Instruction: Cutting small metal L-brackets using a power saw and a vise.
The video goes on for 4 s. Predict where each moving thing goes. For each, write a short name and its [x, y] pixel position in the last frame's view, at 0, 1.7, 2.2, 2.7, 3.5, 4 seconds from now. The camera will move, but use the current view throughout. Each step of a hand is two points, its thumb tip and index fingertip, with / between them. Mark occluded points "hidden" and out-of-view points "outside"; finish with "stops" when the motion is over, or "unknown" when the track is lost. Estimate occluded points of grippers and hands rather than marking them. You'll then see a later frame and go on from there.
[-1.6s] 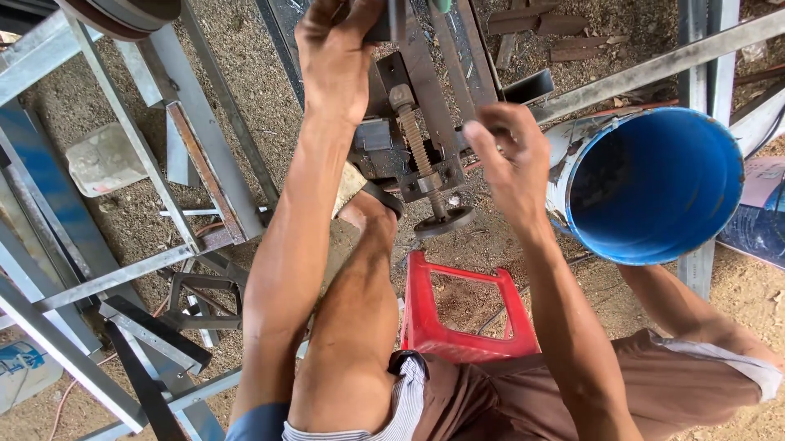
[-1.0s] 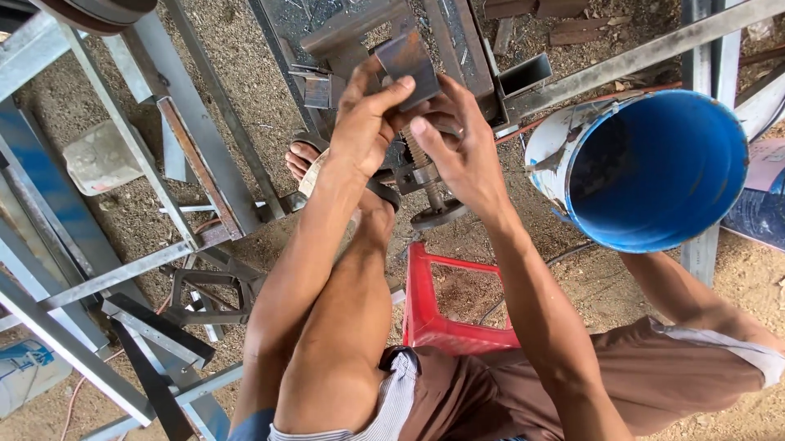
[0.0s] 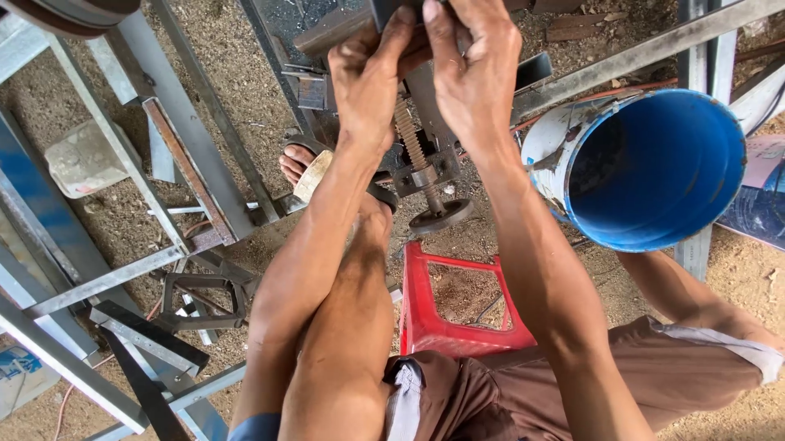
dark steel L-bracket: [399, 12] hidden hidden hidden outside outside
left hand: [409, 16]/[420, 16] [409, 78]/[387, 42] [399, 98]/[386, 59] [359, 87]/[353, 76] [363, 120]/[367, 110] [360, 131]/[370, 116]
right hand: [431, 0]/[430, 23] outside unknown

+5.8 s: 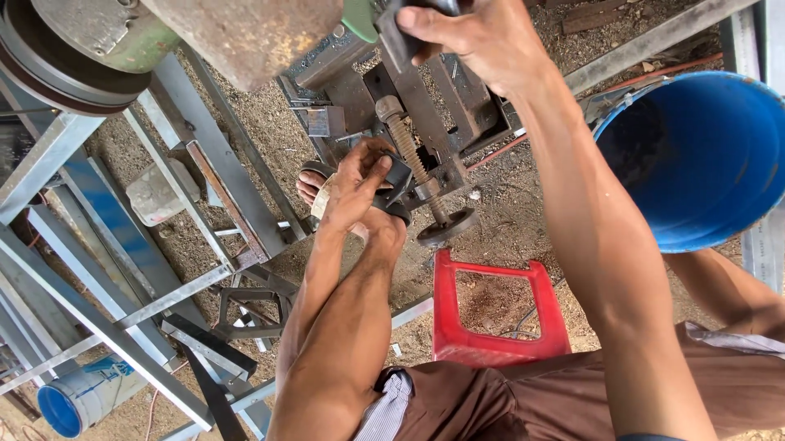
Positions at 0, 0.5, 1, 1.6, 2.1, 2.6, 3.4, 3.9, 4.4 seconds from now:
dark steel L-bracket: [407, 29] [635, 108] hidden hidden hidden hidden hidden hidden hidden
dark steel L-bracket: [392, 184] [383, 162] [358, 129] [368, 57] [357, 59] [360, 52] [436, 41] [432, 42] [427, 43]
left hand: [391, 160]/[392, 151] [391, 157]/[397, 148] [368, 132]/[350, 119] [352, 51]/[358, 57] [345, 55]/[350, 69] [350, 56]/[347, 65] [434, 69]/[418, 54] [414, 101]/[389, 67] [414, 113]/[419, 106]
right hand: [406, 17]/outside [622, 94]/[619, 83] outside [371, 69]/[381, 59] [364, 63]/[362, 61] [359, 61]/[367, 82] [448, 35]/[444, 40] unknown

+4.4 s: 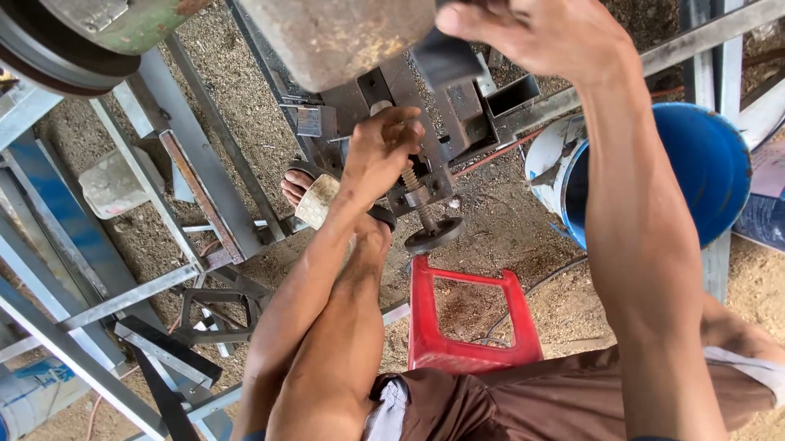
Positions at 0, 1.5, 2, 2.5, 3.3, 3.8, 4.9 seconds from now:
dark steel L-bracket: [444, 55] hidden [430, 133] [418, 84] [381, 63] [407, 32] hidden
left hand: [419, 123]/[424, 116] [391, 94]/[386, 73] [412, 115]/[418, 97] [397, 102]/[387, 78] [371, 79]/[375, 111] [392, 58]/[396, 69] [436, 141]/[432, 105]

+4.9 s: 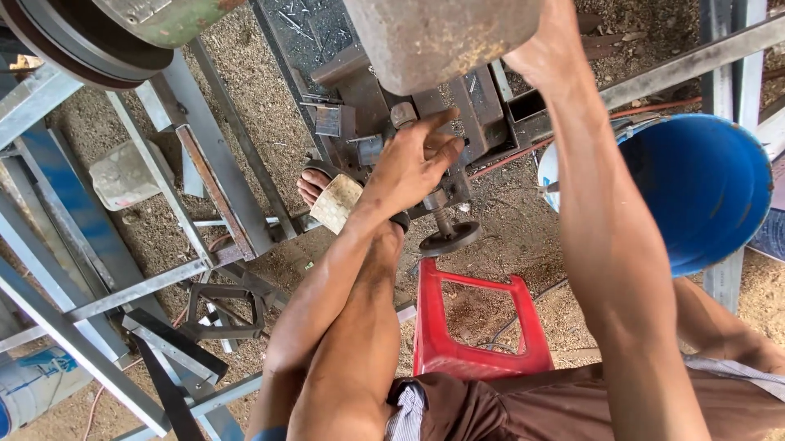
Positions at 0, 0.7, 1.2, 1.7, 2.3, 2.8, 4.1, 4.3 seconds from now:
dark steel L-bracket: hidden hidden [639, 164] outside hidden hidden hidden hidden
dark steel L-bracket: [368, 149] [368, 149] [368, 149] [368, 149] [418, 92] [420, 59] [476, 71] [444, 102]
left hand: [462, 151]/[458, 114] [456, 154]/[454, 142] [384, 140]/[377, 109] [362, 145]/[361, 134] [394, 83]/[390, 80] [397, 47]/[396, 58] [449, 77]/[452, 44] [424, 91]/[439, 71]

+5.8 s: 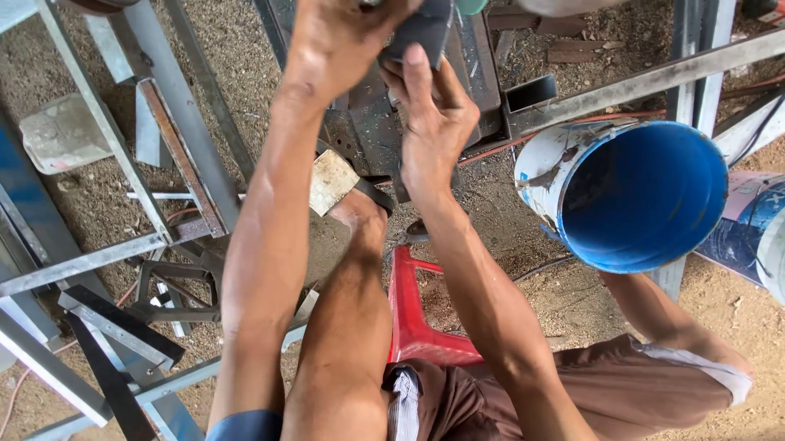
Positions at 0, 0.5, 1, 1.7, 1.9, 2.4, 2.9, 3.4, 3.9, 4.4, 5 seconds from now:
dark steel L-bracket: [421, 32] [477, 46] [459, 54] [434, 65] [452, 28] [440, 32] [442, 29] [449, 27] [432, 33] [458, 28] [461, 24]
right hand: [412, 58]/[401, 49] [510, 30]/[512, 54] [503, 12]/outside [454, 110]/[436, 71] [467, 63]/[457, 56] [468, 49]/[465, 43] [467, 42]/[449, 49] [472, 28]/[456, 59] [439, 52]/[427, 61] [472, 32]/[463, 63] [464, 25]/[457, 62]

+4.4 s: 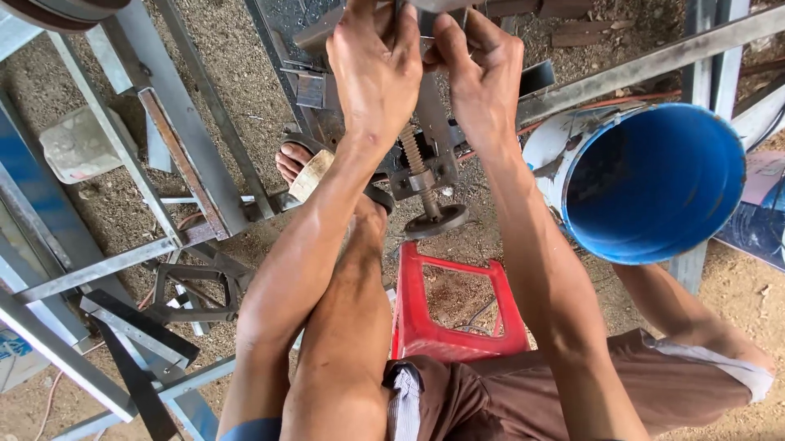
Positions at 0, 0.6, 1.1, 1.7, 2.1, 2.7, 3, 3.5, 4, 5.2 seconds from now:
dark steel L-bracket: [429, 15] [431, 10] [436, 11] hidden hidden [463, 92] [463, 99] [447, 85] [388, 0] [575, 117]
left hand: [409, 5]/[403, 12] outside/[403, 17] outside/[409, 19] [418, 75]/[395, 44] [418, 83]/[403, 51] [416, 126]/[434, 67] [433, 116]/[428, 107] [415, 96]/[411, 94] [368, 17]/[371, 19] [433, 138]/[436, 135]
right hand: [442, 18]/[438, 51] [433, 11]/[432, 50] [437, 10]/[434, 49] outside/[521, 9] [479, 9]/[497, 6] [459, 89]/[457, 93] [519, 63]/[478, 52] [489, 108]/[524, 26] [404, 26]/[401, 23] [588, 138]/[580, 112]

